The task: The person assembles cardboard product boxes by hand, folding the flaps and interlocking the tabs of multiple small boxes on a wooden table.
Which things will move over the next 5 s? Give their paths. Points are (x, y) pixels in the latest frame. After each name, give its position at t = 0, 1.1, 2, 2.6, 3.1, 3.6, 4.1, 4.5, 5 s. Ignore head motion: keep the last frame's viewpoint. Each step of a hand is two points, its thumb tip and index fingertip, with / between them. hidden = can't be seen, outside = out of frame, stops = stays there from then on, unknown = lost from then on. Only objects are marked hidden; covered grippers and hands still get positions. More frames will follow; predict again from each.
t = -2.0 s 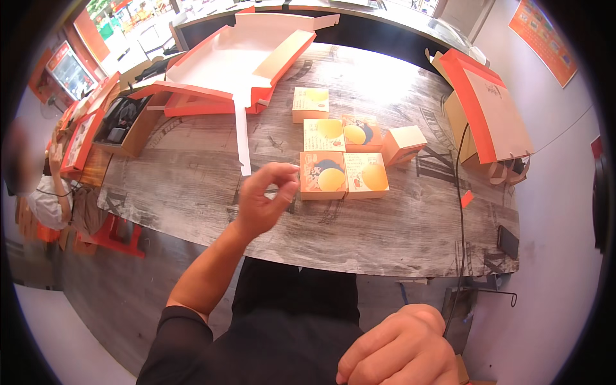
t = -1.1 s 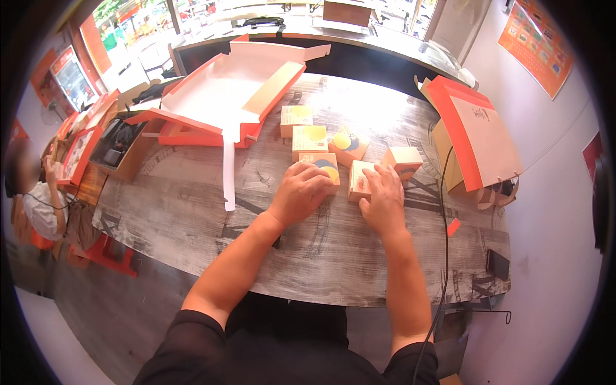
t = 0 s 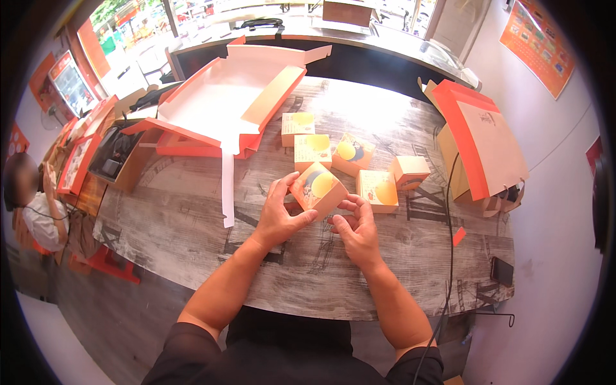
small orange cardboard box with blue and yellow moon print: (319, 190) (346, 202) (326, 212) stops
left hand: (317, 214)/(297, 174) (321, 212)/(322, 178) (305, 218)/(313, 183) (307, 221)/(314, 186) (309, 217)/(313, 182) (300, 211)/(307, 177) (300, 214)/(312, 185) (305, 216)/(313, 188) (298, 213)/(309, 185)
right hand: (335, 218)/(346, 196) (357, 212)/(369, 182) (348, 222)/(351, 192) (347, 228)/(353, 194) (343, 227)/(348, 205) (344, 227)/(347, 202) (343, 228)/(346, 205) stops

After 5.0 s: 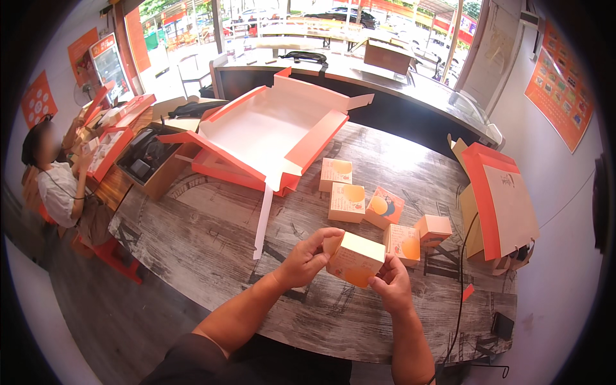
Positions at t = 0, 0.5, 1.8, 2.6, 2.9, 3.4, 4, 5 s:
small orange cardboard box with blue and yellow moon print: (356, 259) (358, 262) (361, 260) (371, 269) (369, 264) (352, 278) (352, 256) (302, 249)
left hand: (326, 257)/(341, 233) (315, 245)/(325, 218) (341, 256)/(335, 234) (340, 295)/(355, 270) (336, 273)/(348, 255) (322, 268)/(341, 254) (332, 249)/(334, 235) (335, 293)/(334, 271)
right hand: (368, 278)/(374, 258) (372, 279)/(374, 258) (378, 271)/(388, 266) (390, 264)/(403, 256) (387, 265)/(406, 253) (372, 281)/(371, 271) (362, 275)/(366, 261) (388, 263)/(401, 243)

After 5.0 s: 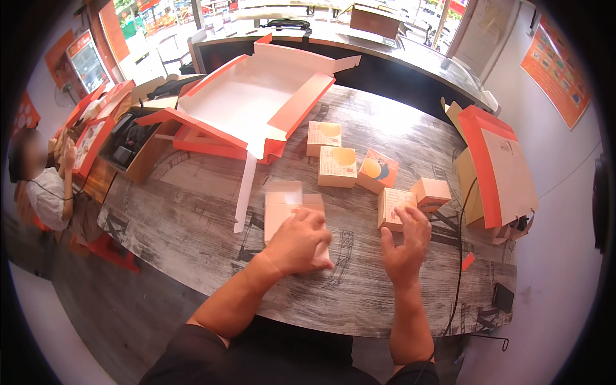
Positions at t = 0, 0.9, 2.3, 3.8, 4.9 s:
small orange cardboard box with blue and yellow moon print: (292, 219) (259, 198) stops
small peach cardboard box with yellow moon print: (396, 208) (373, 215) (352, 231) (356, 238) (360, 235)
left hand: (330, 264)/(328, 240) (343, 233)/(334, 199) (326, 236)/(341, 199) (338, 232)/(334, 202) (330, 215)/(326, 211)
right hand: (385, 230)/(398, 209) (364, 239)/(378, 224) (371, 241)/(375, 218) (368, 252)/(375, 226) (380, 238)/(387, 227)

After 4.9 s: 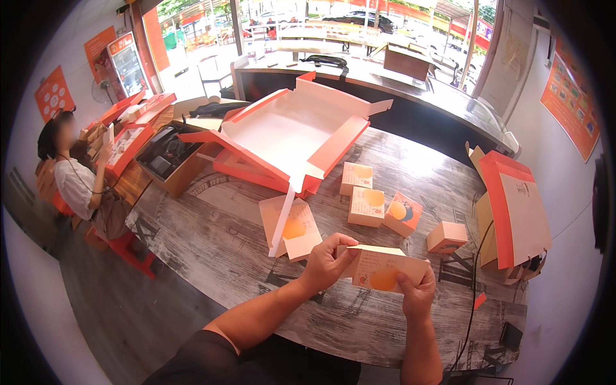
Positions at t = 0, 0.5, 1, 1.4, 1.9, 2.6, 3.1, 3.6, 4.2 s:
small peach cardboard box with yellow moon print: (383, 269) (388, 269) (393, 266) (397, 261) (399, 261) (400, 263) (397, 255) (387, 257) (383, 272)
left hand: (357, 250)/(352, 246) (364, 262)/(358, 245) (365, 281)/(366, 233) (360, 266)/(355, 243) (366, 280)/(370, 263) (367, 285)/(376, 266) (362, 269)/(365, 253) (360, 258)/(362, 241) (363, 269)/(359, 246)
right hand: (399, 275)/(407, 265) (413, 270)/(417, 261) (420, 266)/(422, 255) (424, 266)/(428, 258) (427, 267)/(429, 254) (429, 267)/(429, 251) (420, 268)/(429, 251) (403, 271)/(419, 258) (403, 278)/(414, 270)

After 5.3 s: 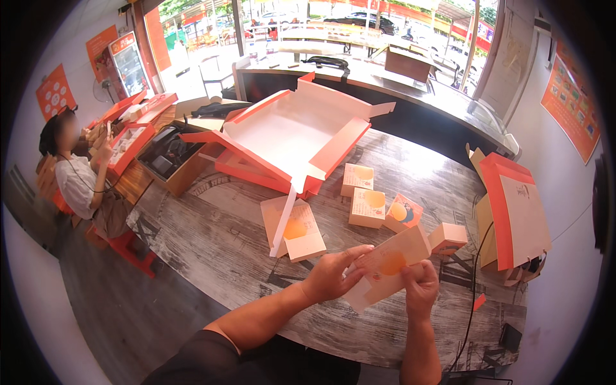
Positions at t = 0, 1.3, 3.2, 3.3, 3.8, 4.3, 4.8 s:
small peach cardboard box with yellow moon print: (388, 266) (340, 216) (309, 222) stops
small peach cardboard box with yellow moon print: (368, 207) (368, 207) (389, 254) (390, 255) (383, 255) stops
left hand: (365, 268)/(370, 248) (337, 242)/(358, 228) (383, 274)/(380, 227) (383, 274)/(380, 228) (374, 251)/(373, 236) (373, 251)/(368, 240) (374, 252)/(367, 241)
right hand: (405, 268)/(409, 264) (389, 276)/(395, 256) (386, 268)/(395, 255) (388, 268)/(397, 255) (389, 272)/(405, 250) (385, 277)/(403, 249) (384, 277)/(404, 247)

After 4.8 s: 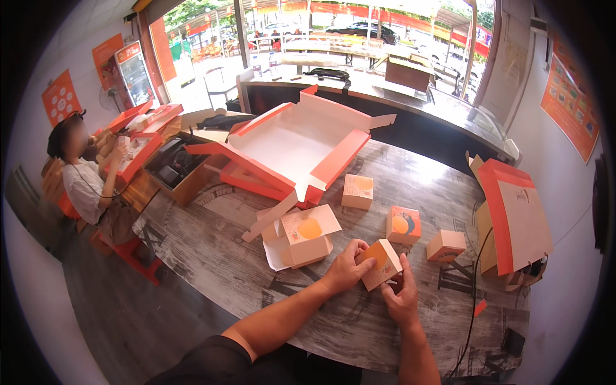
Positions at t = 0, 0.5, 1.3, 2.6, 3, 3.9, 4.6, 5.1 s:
left hand: (373, 260)/(367, 249) (376, 262)/(369, 249) (376, 266)/(371, 253) (377, 261)/(360, 241) (377, 263)/(372, 246) (379, 289)/(383, 249) (376, 274)/(379, 261) (372, 259)/(374, 248)
right hand: (384, 285)/(403, 255) (390, 287)/(405, 256) (401, 285)/(408, 254) (397, 276)/(412, 270) (403, 273)/(414, 272) (406, 272)/(416, 271) (401, 274)/(406, 268) (412, 270)/(414, 264)

